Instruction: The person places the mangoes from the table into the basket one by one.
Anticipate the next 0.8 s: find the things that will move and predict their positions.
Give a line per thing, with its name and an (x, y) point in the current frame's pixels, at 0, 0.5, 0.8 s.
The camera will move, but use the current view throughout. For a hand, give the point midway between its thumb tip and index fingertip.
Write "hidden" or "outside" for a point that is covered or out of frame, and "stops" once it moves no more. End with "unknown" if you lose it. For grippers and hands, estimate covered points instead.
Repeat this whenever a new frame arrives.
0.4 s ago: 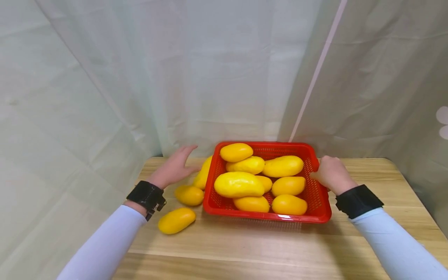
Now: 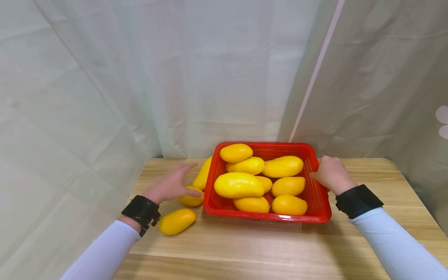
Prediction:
left hand: (191, 179) (192, 189) (192, 189)

